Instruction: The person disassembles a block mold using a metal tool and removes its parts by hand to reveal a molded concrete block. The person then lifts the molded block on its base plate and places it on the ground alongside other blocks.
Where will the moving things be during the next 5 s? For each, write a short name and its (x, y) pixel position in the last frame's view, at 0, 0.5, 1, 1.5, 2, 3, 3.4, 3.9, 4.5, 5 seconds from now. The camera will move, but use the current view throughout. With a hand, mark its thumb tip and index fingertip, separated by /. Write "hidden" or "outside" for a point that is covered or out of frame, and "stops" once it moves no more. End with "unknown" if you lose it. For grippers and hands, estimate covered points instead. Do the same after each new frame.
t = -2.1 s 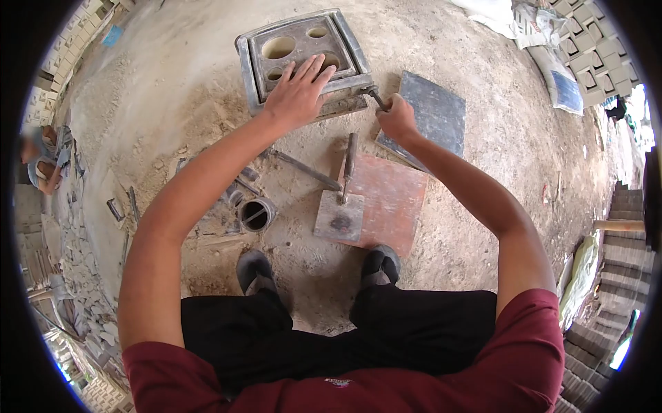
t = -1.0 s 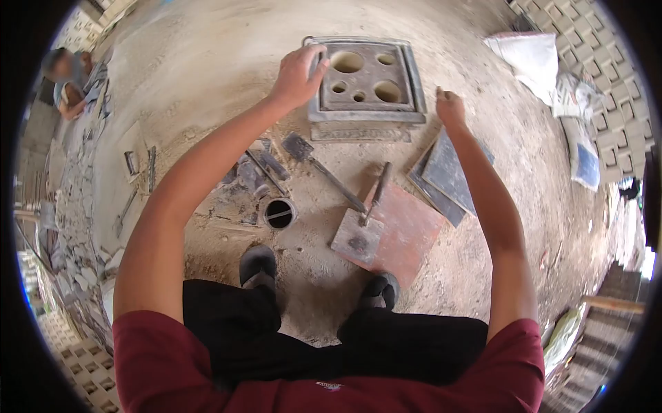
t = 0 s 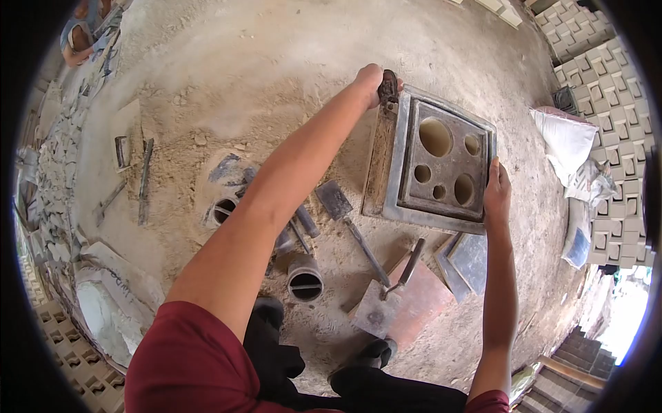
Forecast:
left hand: (382, 69)/(394, 72) (397, 84)/(388, 87) (390, 71)/(396, 84) (387, 61)/(399, 76) (393, 83)/(393, 83) (404, 69)/(397, 79) (400, 74)/(399, 84) (389, 75)/(400, 81) (386, 73)/(396, 78) (389, 74)/(394, 82)

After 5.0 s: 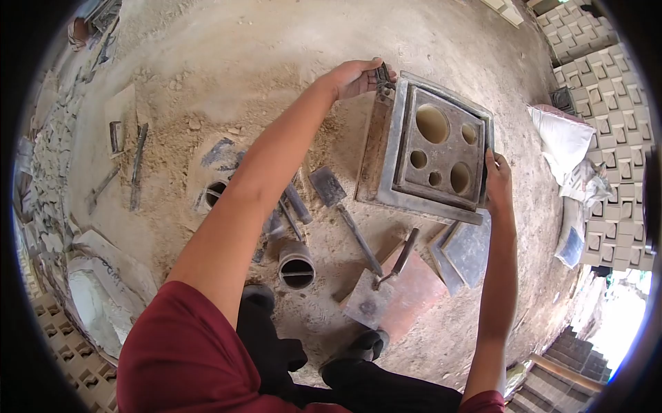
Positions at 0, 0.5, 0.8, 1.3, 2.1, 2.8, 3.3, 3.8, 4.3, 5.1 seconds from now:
L-shaped metal mold half with latch: (489, 134) (487, 133) (486, 131) (478, 125) (470, 107) (514, 140) (500, 197) (500, 198) stops
L-shaped metal mold half with latch: (380, 178) (381, 175) (379, 177) (384, 189) (384, 189) (384, 189) (384, 189) (384, 189) (393, 187) (390, 192)
left hand: (387, 60)/(391, 69) (365, 60)/(363, 65) (348, 85)/(348, 100) (395, 71)/(374, 70) (433, 64)/(415, 62) (525, 110)/(509, 100) (529, 205)/(525, 195) (491, 146)/(484, 119) (395, 95)/(377, 104) (399, 107)/(395, 115)
right hand: (489, 152)/(483, 156) (489, 151)/(484, 156) (488, 151)/(486, 155) (488, 150)/(484, 158) (496, 148)/(488, 157) (534, 189)/(530, 190) (507, 226)/(504, 228) (516, 230)/(529, 228) (468, 222)/(464, 225) (488, 211)/(470, 215)

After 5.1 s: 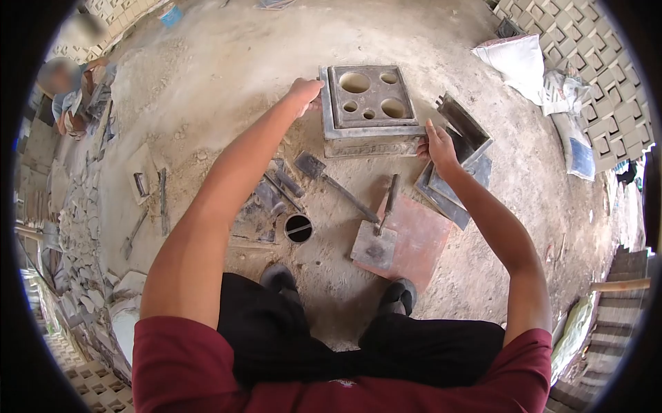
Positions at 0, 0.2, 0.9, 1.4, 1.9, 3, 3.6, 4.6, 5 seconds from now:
L-shaped metal mold half with latch: (343, 139) (344, 139) (299, 164) (226, 145) (238, 146) stops
metal mold top plate with five holes: (370, 95) (370, 95) (370, 95) (370, 95) (370, 95) (370, 95) (373, 95) (372, 94) (377, 47)
left hand: (323, 82)/(326, 89) (323, 83)/(328, 89) (281, 94)/(282, 104) (208, 98)/(209, 105) (205, 121)/(203, 128) (348, 85)/(336, 86) (353, 90)/(345, 83) (336, 89)/(330, 91) (339, 23)/(322, 28)
right hand: (428, 121)/(420, 134) (422, 119)/(422, 128) (381, 157)/(383, 163) (263, 136)/(281, 127) (273, 111)/(287, 106) (422, 100)/(426, 102) (406, 91)/(415, 87) (404, 88)/(412, 91) (418, 36)/(430, 45)

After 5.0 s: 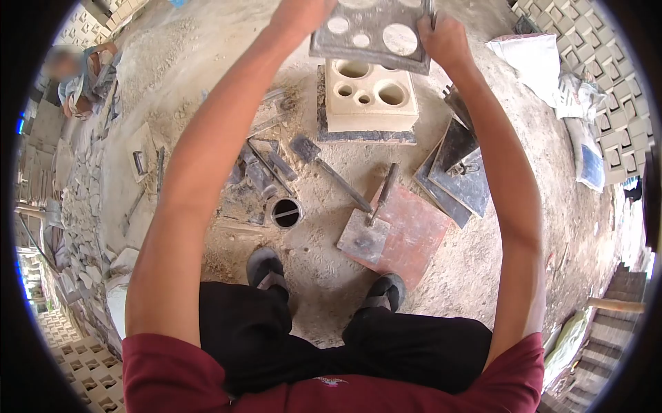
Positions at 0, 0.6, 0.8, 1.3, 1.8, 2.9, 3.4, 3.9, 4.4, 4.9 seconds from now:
metal mold top plate with five holes: (372, 26) (241, 123) (232, 190) (207, 211) stops
left hand: (332, 1)/(316, 7) (193, 111)/(198, 115) (193, 182)/(192, 182) (180, 217)/(178, 216) (181, 219)/(179, 218) (224, 139)/(227, 144) (251, 140)/(256, 150) (244, 106)/(252, 127) (374, 156)/(367, 173) (496, 110)/(484, 123)
right hand: (418, 16)/(432, 27) (271, 113)/(292, 100) (254, 185)/(269, 171) (217, 200)/(224, 193) (209, 210)/(218, 193) (351, 136)/(345, 150) (449, 143)/(443, 166) (448, 121)/(442, 147) (503, 135)/(498, 150) (517, 107)/(512, 120)

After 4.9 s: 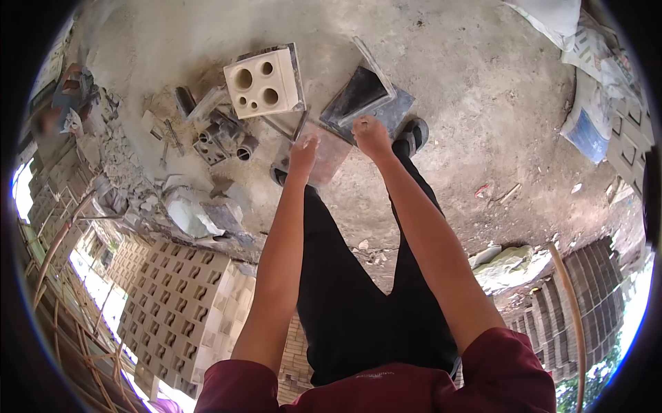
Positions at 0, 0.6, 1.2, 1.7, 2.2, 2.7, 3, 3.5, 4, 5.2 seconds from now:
dark square base plate: (290, 88) (290, 88) (290, 88) (290, 88) (290, 88) (290, 88) (290, 88) (290, 88) (290, 88) (296, 106)
left hand: (315, 137)/(316, 135) (292, 151)/(295, 147) (269, 191)/(274, 186) (256, 140)/(269, 131) (266, 146)/(280, 132) (264, 141)/(282, 130) (254, 143)/(268, 129) (257, 139)/(269, 133) (284, 141)/(294, 129) (277, 118)/(280, 109)
right hand: (355, 119)/(357, 123) (332, 130)/(336, 128) (280, 105)/(291, 103) (237, 39)/(251, 37) (249, 35)/(263, 38) (236, 47)/(246, 54) (226, 50)/(236, 57) (214, 35)/(231, 41) (244, 58)/(229, 62) (255, 44)/(269, 47)

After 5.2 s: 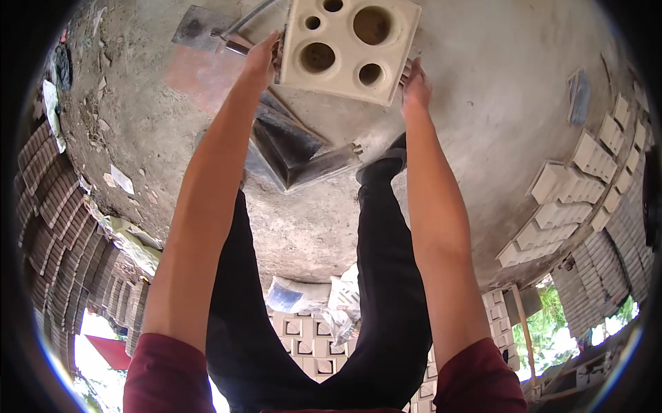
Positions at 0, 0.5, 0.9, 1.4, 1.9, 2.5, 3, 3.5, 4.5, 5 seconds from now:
molded concrete block with five holes: (349, 46) (343, 30) (340, 42) (365, 82) hidden hidden hidden hidden hidden hidden
dark square base plate: (282, 54) hidden hidden hidden (284, 189) outside hidden outside hidden hidden
left hand: (271, 30)/(284, 33) (284, 30)/(293, 33) (281, 39)/(292, 41) (257, 81)/(278, 79) unknown
right hand: (418, 56)/(398, 60) (405, 50)/(394, 55) (405, 56)/(391, 59) (445, 125)/(436, 110) outside unknown

